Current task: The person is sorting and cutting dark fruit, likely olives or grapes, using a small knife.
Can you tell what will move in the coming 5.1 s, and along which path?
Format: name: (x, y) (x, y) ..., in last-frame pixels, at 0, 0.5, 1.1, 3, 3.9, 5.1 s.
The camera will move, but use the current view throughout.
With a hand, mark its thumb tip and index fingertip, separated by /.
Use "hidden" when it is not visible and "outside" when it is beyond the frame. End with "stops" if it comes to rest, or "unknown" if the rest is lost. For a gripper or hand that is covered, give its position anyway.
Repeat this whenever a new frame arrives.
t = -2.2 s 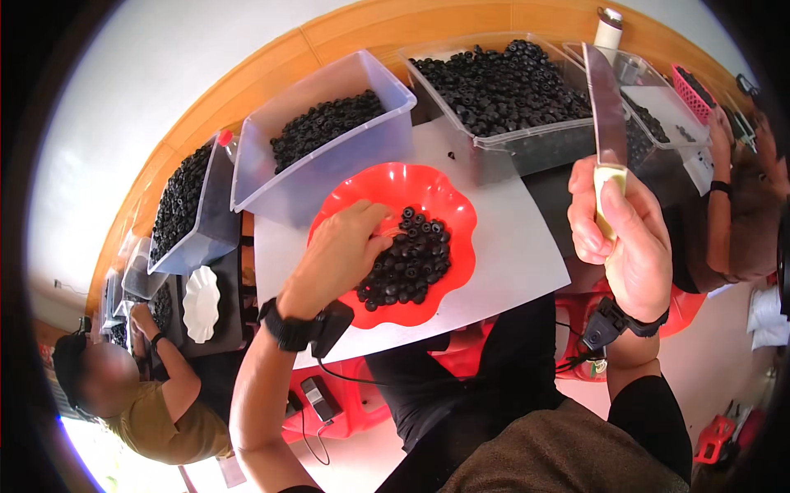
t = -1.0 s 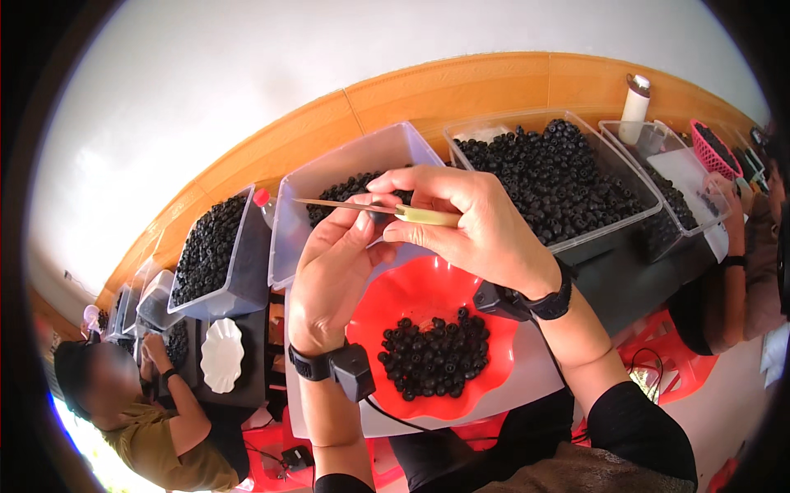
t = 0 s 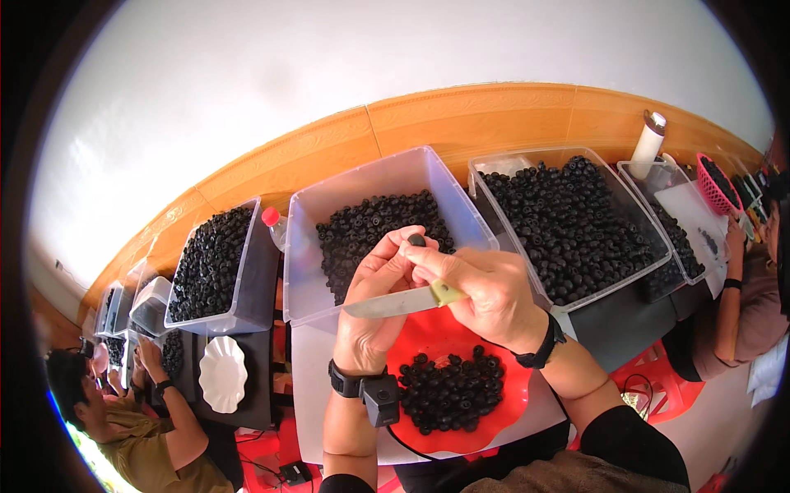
small knife with pale yellow handle: (420, 298) (430, 255) (431, 258) (494, 215) (560, 212) (423, 274)
black olive: (416, 242) (403, 237) (403, 242) (434, 286) hidden hidden
left hand: (406, 243)/(419, 229) (391, 246)/(400, 231) (387, 251)/(397, 239) (421, 282)/(414, 234) (451, 349)/(454, 343) (385, 255)/(396, 231)
right hand: (443, 271)/(419, 249) (439, 271)/(457, 248) (441, 277)/(457, 254) (457, 260)/(437, 275) (524, 234)/(494, 249) (438, 289)/(455, 268)

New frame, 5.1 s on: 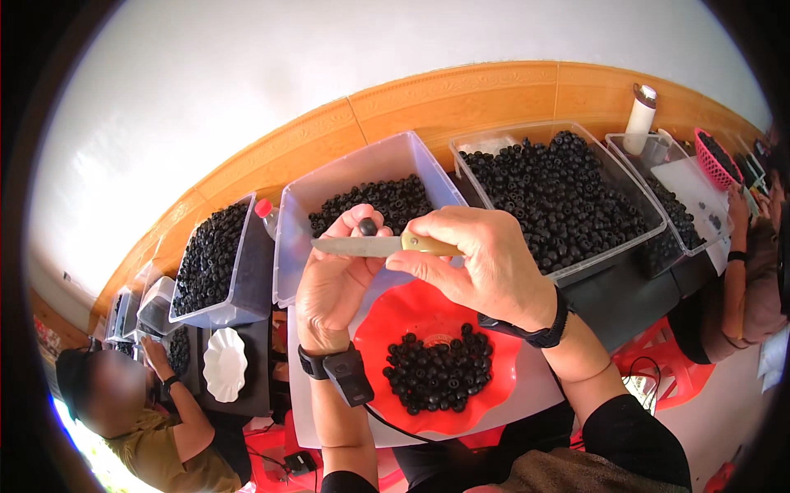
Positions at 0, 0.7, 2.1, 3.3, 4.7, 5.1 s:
left hand: (355, 232)/(366, 209) (343, 242)/(354, 221) (349, 240)/(350, 221) (380, 257)/(377, 213) (342, 239)/(361, 210) (337, 247)/(352, 221)
right hand: (405, 261)/(422, 240) (403, 255)/(429, 244) (403, 250)/(425, 237) (385, 248)/(378, 263) (392, 264)/(410, 243) (397, 256)/(416, 241)

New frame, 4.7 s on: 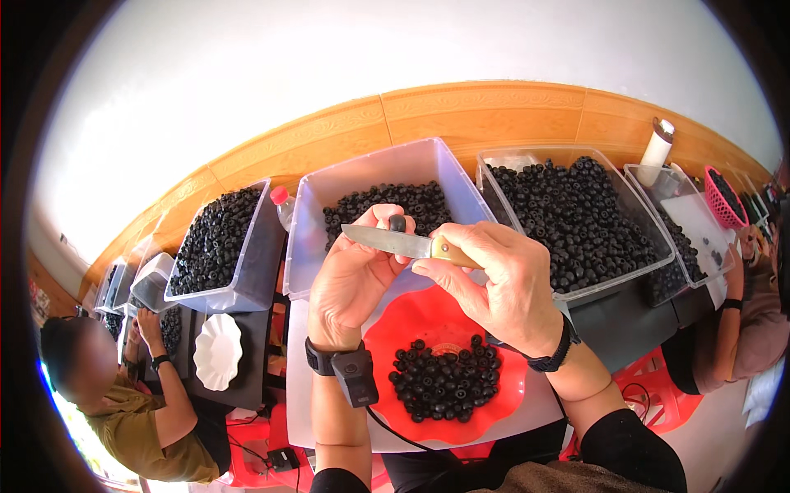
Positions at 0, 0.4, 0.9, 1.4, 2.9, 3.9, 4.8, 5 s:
small knife with pale yellow handle: (418, 246) (417, 246) (412, 258) (417, 252) (482, 183) (566, 165) (424, 228) (419, 237)
black olive: (396, 223) (392, 225) (371, 228) (373, 224) hidden hidden hidden hidden
left hand: (377, 237)/(396, 209) (371, 244)/(388, 219) (346, 243)/(369, 214) (349, 237)/(367, 218) (422, 284)/(410, 275) (472, 343)/(478, 325) (381, 217)/(401, 204) (379, 222)/(396, 207)
right hand: (426, 267)/(446, 249) (432, 260)/(451, 247) (427, 281)/(441, 247) (426, 272)/(448, 258) (463, 224)/(452, 247) (541, 207)/(529, 246) (433, 243)/(456, 239) (427, 255)/(452, 248)

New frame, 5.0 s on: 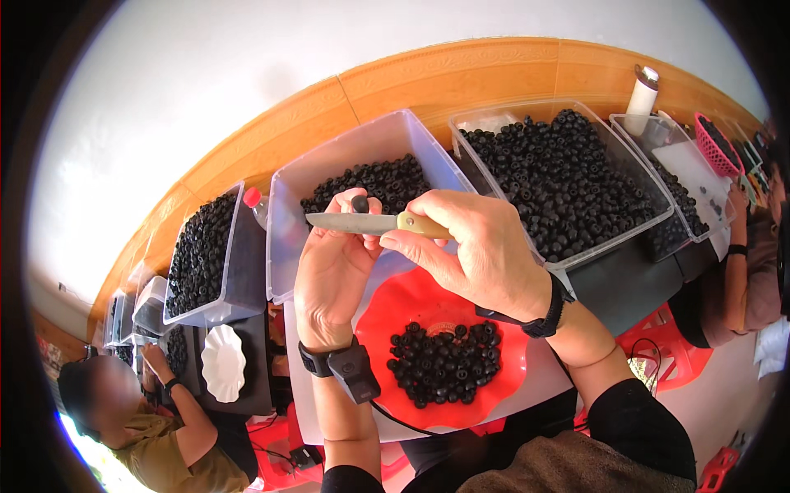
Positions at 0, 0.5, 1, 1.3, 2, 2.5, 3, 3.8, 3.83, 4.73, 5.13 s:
small knife with pale yellow handle: (385, 223) (386, 219) (382, 227) (399, 199) (393, 209) (377, 238) (380, 234) (393, 198) (399, 193) (400, 192) (394, 211)
black olive: (359, 205) (358, 206) (353, 211) (388, 238) (374, 227) (365, 220) (360, 217) (391, 240) (394, 241) (392, 233) (355, 216)
left hand: (343, 212)/(359, 192) (344, 215)/(354, 203) (345, 219)/(347, 207) (372, 230)/(377, 225) (377, 231)/(379, 211) (353, 224)/(356, 210) (346, 225)/(350, 211) (371, 224)/(369, 221) (375, 228)/(375, 225) (379, 225)/(383, 207) (344, 217)/(347, 203)
right hand: (396, 242)/(424, 229) (399, 239)/(420, 214) (397, 243)/(418, 224) (410, 210)/(435, 209) (393, 235)/(415, 237) (387, 257)/(410, 227) (391, 255)/(412, 224) (401, 222)/(417, 209) (406, 214)/(419, 202) (400, 218)/(396, 236) (407, 231)/(421, 233)

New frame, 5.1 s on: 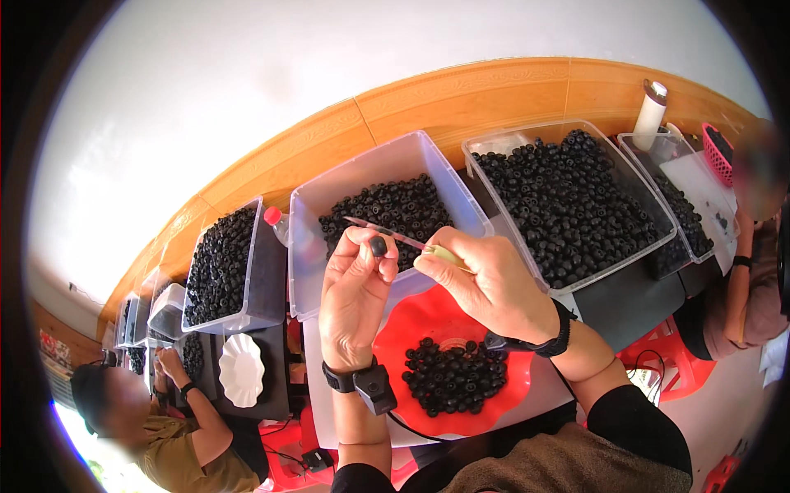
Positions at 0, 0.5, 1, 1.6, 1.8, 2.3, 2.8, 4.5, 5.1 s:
small knife with pale yellow handle: (413, 243) (410, 265) (406, 260) (408, 254) (414, 232) (426, 236) (485, 194) (500, 191) (537, 193)
black olive: (378, 246) (375, 245) (374, 244) (371, 241) (386, 256) (417, 261) (325, 247) hidden hidden
left hand: (367, 248)/(370, 234) (364, 251)/(368, 237) (365, 252)/(367, 236) (363, 248)/(359, 240) (375, 253)/(372, 247) (407, 262)/(394, 233) (321, 253)/(316, 228) (476, 364)/(478, 348) (468, 361)/(474, 336)
right hand: (426, 262)/(437, 262) (415, 283)/(437, 279) (410, 280)/(435, 261) (414, 277)/(434, 255) (421, 257)/(439, 239) (413, 272)/(410, 263) (445, 231)/(429, 247) (457, 219)/(442, 239) (504, 220)/(476, 239)

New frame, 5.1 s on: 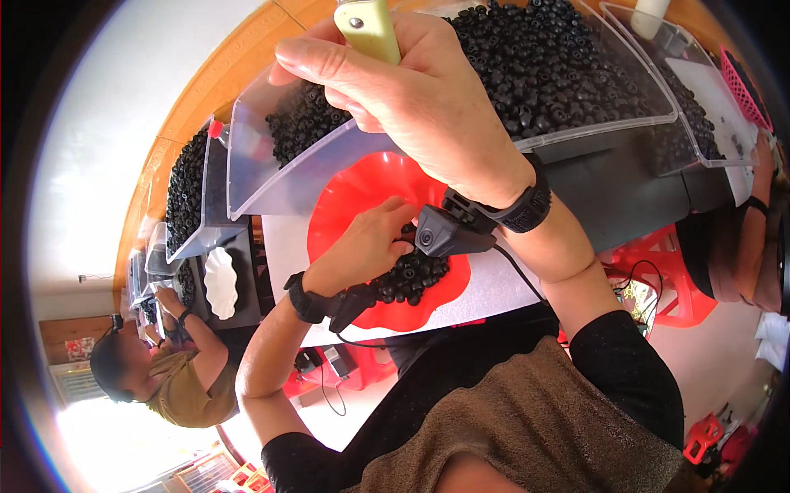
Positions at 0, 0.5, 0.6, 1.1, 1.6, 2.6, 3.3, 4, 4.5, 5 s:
small knife with pale yellow handle: (362, 15) (346, 27) (346, 24) (343, 20) (309, 98) (328, 73) (288, 122) (287, 121) (293, 91) (308, 104)
black olive: hidden hidden (399, 219) (334, 157) (302, 110) (301, 118) (280, 112) (277, 112) (291, 123) (304, 117)
left hand: (407, 245)/(414, 216) (409, 237)/(414, 211) (404, 232)/(410, 208) (317, 146)/(351, 142) (274, 112)/(308, 110) (285, 109)/(327, 106) (259, 113)/(287, 112) (254, 117)/(284, 118) (272, 117)/(302, 124) (280, 114)/(309, 108)
right hand: (291, 57)/(294, 91) (284, 75)/(300, 106) (283, 75)/(298, 106) (296, 74)/(300, 95) (301, 112)/(300, 91) (299, 102)/(299, 103) (305, 134)/(297, 100) (298, 140)/(298, 101) (299, 111)/(300, 91) (302, 132)/(302, 109)

